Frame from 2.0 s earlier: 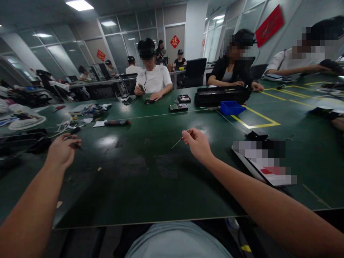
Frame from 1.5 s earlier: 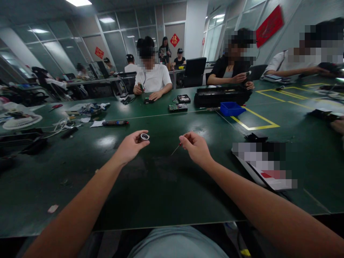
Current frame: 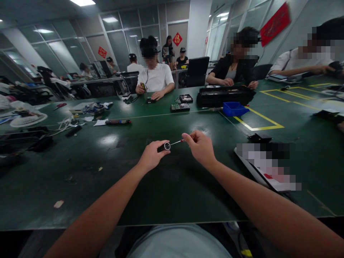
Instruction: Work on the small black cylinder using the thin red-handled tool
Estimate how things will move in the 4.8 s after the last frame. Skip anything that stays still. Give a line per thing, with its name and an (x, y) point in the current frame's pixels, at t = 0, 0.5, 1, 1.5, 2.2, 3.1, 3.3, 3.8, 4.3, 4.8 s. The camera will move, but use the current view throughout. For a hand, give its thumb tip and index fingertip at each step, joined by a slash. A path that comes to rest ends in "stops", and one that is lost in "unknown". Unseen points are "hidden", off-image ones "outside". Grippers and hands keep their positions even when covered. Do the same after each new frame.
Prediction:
small black cylinder with silver rim: (164, 147) (163, 147) (164, 149) (165, 147) (165, 148) (164, 148) (164, 148) (160, 140) (160, 141) (167, 149)
left hand: (169, 151)/(170, 142) (168, 152)/(169, 143) (169, 154)/(170, 145) (170, 151)/(171, 142) (169, 153)/(170, 143) (168, 152)/(169, 142) (169, 152)/(169, 143) (165, 144)/(164, 136) (167, 143)/(167, 142) (171, 153)/(172, 149)
right hand: (183, 134)/(188, 141) (182, 140)/(178, 138) (184, 137)/(179, 137) (187, 131)/(185, 136) (186, 133)/(184, 137) (189, 132)/(187, 136) stops

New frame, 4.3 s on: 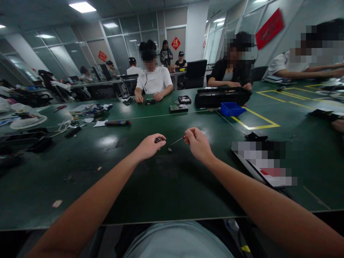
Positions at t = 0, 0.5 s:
small black cylinder with silver rim: (159, 140) (166, 148)
left hand: (166, 142)/(166, 141) (169, 152)/(171, 148)

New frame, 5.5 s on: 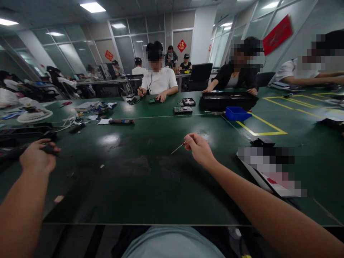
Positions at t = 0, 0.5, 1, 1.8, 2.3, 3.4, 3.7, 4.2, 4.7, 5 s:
small black cylinder with silver rim: (49, 150) (140, 137) (167, 145) (165, 147) stops
left hand: (55, 144)/(54, 140) (139, 135)/(143, 130) (168, 150)/(170, 142) (169, 151)/(171, 142) (169, 151)/(172, 142) (171, 153)/(174, 143) (172, 155)/(176, 145) (171, 154)/(174, 144) stops

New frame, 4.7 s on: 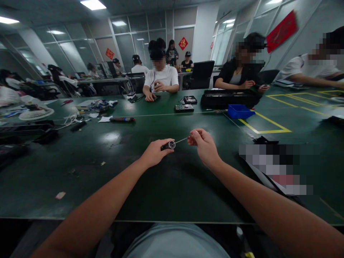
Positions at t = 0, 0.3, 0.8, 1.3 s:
right hand: (193, 130)/(191, 134) (190, 131)/(189, 137) (187, 137)/(184, 139) (190, 136)/(183, 138)

